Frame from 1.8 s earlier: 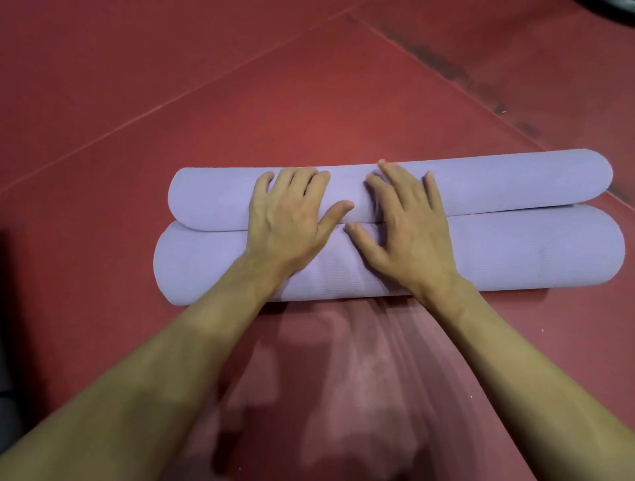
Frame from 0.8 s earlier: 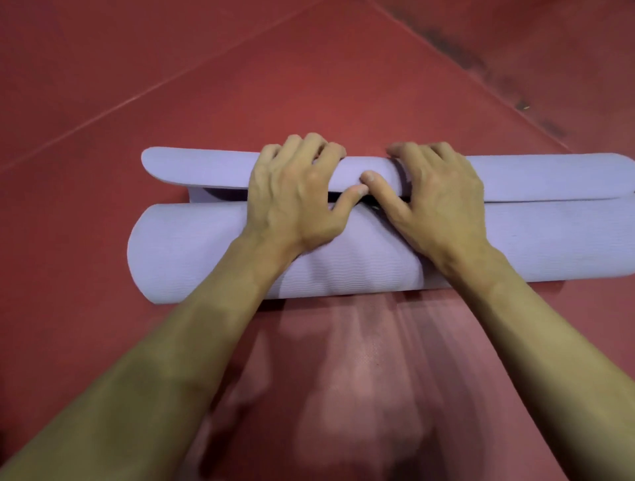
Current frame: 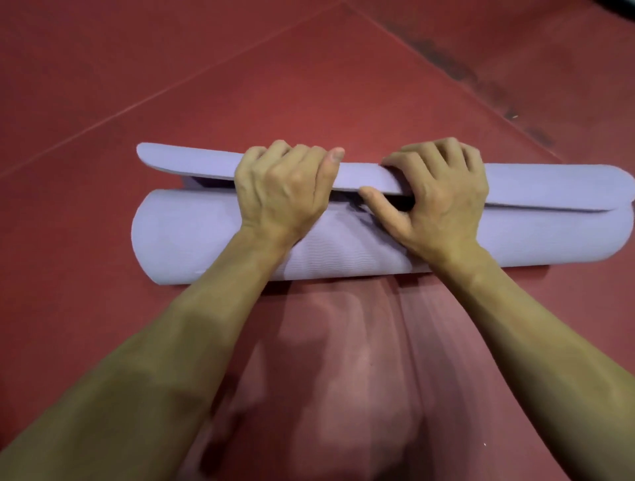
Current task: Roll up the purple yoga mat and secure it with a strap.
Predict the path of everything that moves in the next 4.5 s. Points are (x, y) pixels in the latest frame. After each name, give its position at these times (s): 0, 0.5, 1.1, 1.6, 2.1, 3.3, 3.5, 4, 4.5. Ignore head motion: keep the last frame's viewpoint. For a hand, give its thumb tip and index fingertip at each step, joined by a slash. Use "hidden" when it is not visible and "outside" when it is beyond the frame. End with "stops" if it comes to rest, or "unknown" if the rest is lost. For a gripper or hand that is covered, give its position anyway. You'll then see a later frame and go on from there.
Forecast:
purple yoga mat: (382, 220) (389, 227) (381, 213) (392, 225) (395, 241) (371, 279) (369, 351) (357, 361) (351, 389)
left hand: (322, 136)/(308, 168) (341, 197)/(313, 169) (329, 165)/(303, 182) (337, 205)/(329, 170) (346, 247)/(335, 203) (295, 330)/(335, 242) (345, 401)/(337, 312) (382, 350)/(375, 332) (464, 418)/(438, 327)
right hand: (370, 177)/(396, 163) (368, 202)/(394, 193) (368, 196)/(385, 167) (369, 223)/(388, 188) (352, 288)/(387, 214) (380, 330)/(379, 237) (342, 391)/(361, 310) (398, 381)/(436, 307) (431, 443)/(489, 357)

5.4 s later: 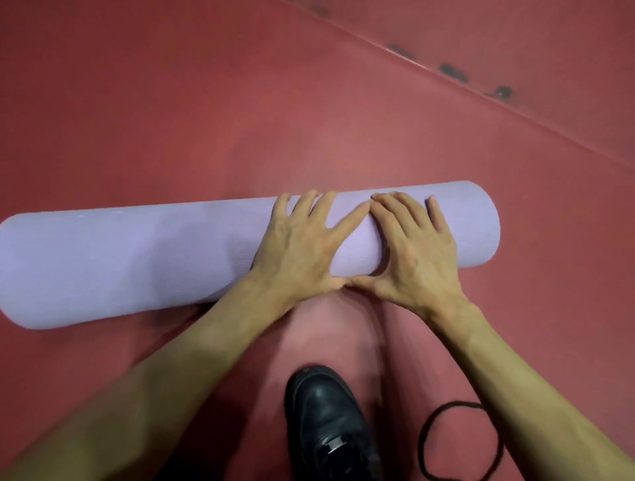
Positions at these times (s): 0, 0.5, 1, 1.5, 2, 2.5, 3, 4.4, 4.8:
purple yoga mat: (258, 248) (374, 292) (366, 293) (368, 301) (367, 295) (299, 245) (108, 189) (116, 164) (123, 165)
black elastic loop strap: (458, 441) (458, 441) (458, 441) (458, 441) (465, 449) (422, 315) (308, 246) (301, 195) (306, 189)
left hand: (348, 277)/(357, 200) (443, 372)/(482, 308) (444, 387)/(485, 314) (427, 388)/(478, 326) (426, 382)/(477, 318) (346, 292)/(353, 224) (200, 246)/(182, 174) (296, 210)/(281, 161) (298, 239)/(286, 153)
right hand: (342, 273)/(379, 204) (440, 369)/(501, 325) (438, 375)/(503, 337) (450, 444)/(430, 411) (447, 426)/(432, 408) (426, 304)/(424, 301) (325, 219)/(322, 212) (341, 203)/(341, 183) (339, 227)/(338, 173)

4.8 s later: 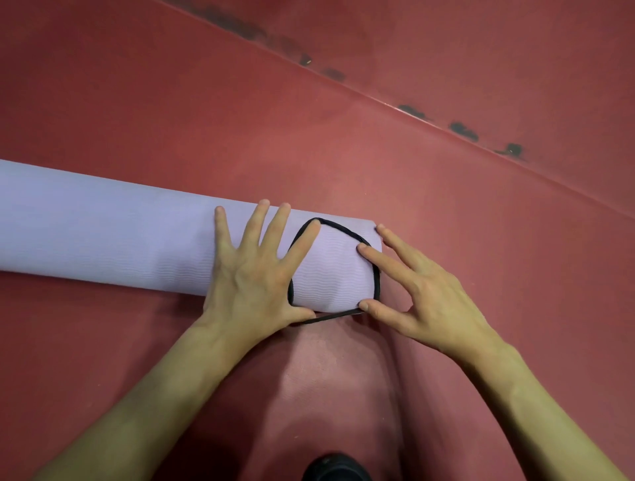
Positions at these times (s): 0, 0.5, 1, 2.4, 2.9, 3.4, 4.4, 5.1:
purple yoga mat: (139, 238) (136, 229) (147, 227) (116, 251) (105, 238) (122, 237) (123, 235) (128, 225)
black elastic loop strap: (334, 271) (341, 265) (342, 257) (258, 301) (257, 278) (263, 272) (279, 269) (285, 256)
left hand: (318, 310)/(307, 221) (320, 300)/(305, 214) (317, 299)/(308, 207) (288, 312)/(288, 238) (285, 310)/(288, 219) (289, 307)/(292, 215) (296, 294)/(295, 212) (276, 289)/(298, 200)
right hand: (363, 302)/(363, 244) (406, 267)/(386, 226) (382, 301)/(371, 280) (339, 305)/(346, 310) (345, 326)/(340, 314) (341, 316)/(347, 313) (321, 342)/(319, 299) (314, 322)/(313, 289)

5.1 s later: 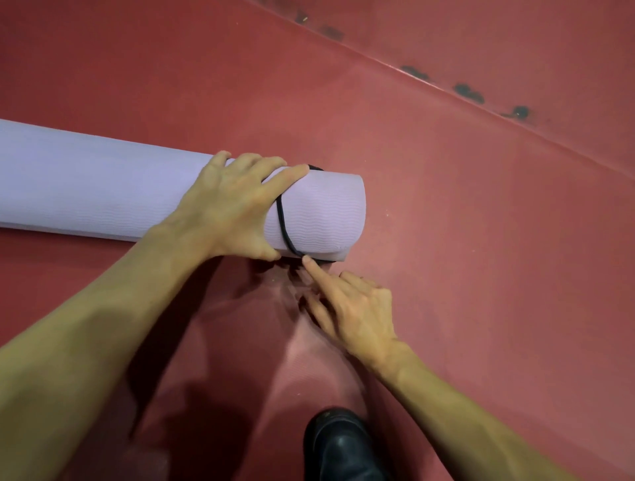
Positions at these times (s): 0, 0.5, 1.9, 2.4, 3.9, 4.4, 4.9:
purple yoga mat: (124, 191) (144, 196) (135, 206) (136, 209) (97, 232) (94, 240) (87, 286)
black elastic loop strap: (283, 220) (304, 207) (311, 217) (310, 228) (292, 244) (269, 250) (262, 317)
left hand: (275, 256)/(295, 166) (306, 243)/(316, 139) (330, 223)/(314, 165) (320, 260)/(311, 164) (313, 270)/(294, 200) (260, 262)/(242, 200) (256, 345)/(204, 272)
right hand: (313, 287)/(312, 256) (342, 232)/(338, 234) (321, 264)/(343, 271) (312, 270)/(344, 274) (304, 294)/(326, 212) (260, 311)/(261, 205) (253, 374)/(264, 270)

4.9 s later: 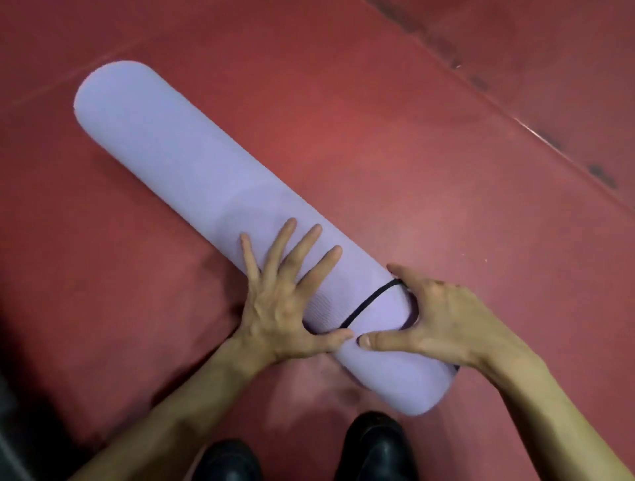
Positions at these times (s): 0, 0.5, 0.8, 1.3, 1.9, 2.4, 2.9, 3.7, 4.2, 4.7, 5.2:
purple yoga mat: (253, 220) (243, 243) (208, 270) (203, 281) (205, 281) (168, 305) (154, 307) (114, 327) (106, 326) (114, 324) (54, 344)
black elastic loop strap: (372, 300) (334, 338) (279, 385) (297, 389) (283, 339) (243, 386) (215, 342) (167, 349) (142, 341) (167, 332) (65, 355)
left hand: (357, 321)/(338, 243) (298, 350)/(287, 311) (298, 364)/(284, 326) (286, 388)/(277, 395) (270, 348)/(266, 335) (257, 367)/(246, 358) (175, 345)/(181, 350) (133, 355)/(143, 358) (145, 347)/(128, 300) (123, 345)/(132, 345) (87, 361)/(71, 329)
right hand: (358, 342)/(378, 262) (358, 337)/(345, 301) (293, 374)/(289, 359) (313, 369)/(309, 364) (310, 339)/(300, 319) (267, 354)/(266, 355) (248, 337)/(240, 320) (182, 322)/(183, 326) (173, 324)/(163, 307) (212, 317)/(206, 322) (107, 328)/(100, 316)

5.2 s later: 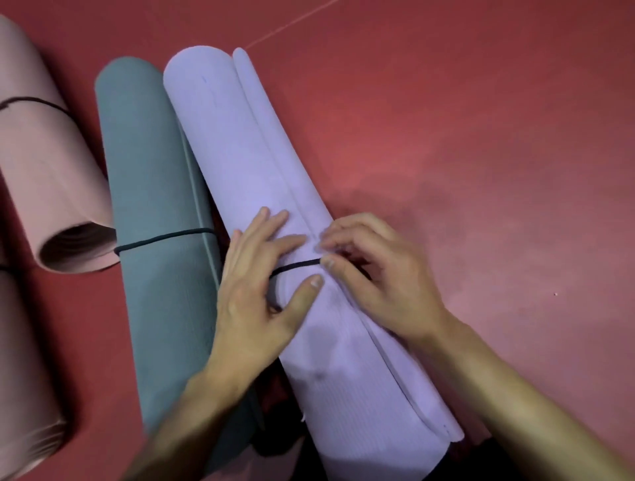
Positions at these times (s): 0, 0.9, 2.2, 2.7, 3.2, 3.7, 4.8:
purple yoga mat: (293, 253) (416, 234) (387, 223) (374, 227) (361, 225) (351, 237) (319, 243)
black elastic loop strap: (298, 265) (426, 295) (409, 251) (392, 240) (373, 230) (377, 242) (345, 231)
left hand: (314, 276)/(304, 245) (406, 292)/(423, 269) (398, 259)/(391, 245) (395, 240)/(390, 235) (356, 242)/(346, 227) (383, 244)/(384, 235) (363, 233)/(360, 219)
right hand: (330, 254)/(327, 242) (444, 335)/(445, 292) (447, 276)/(446, 257) (428, 230)/(425, 232) (427, 249)/(420, 231) (406, 242)/(398, 236) (389, 243)/(386, 209)

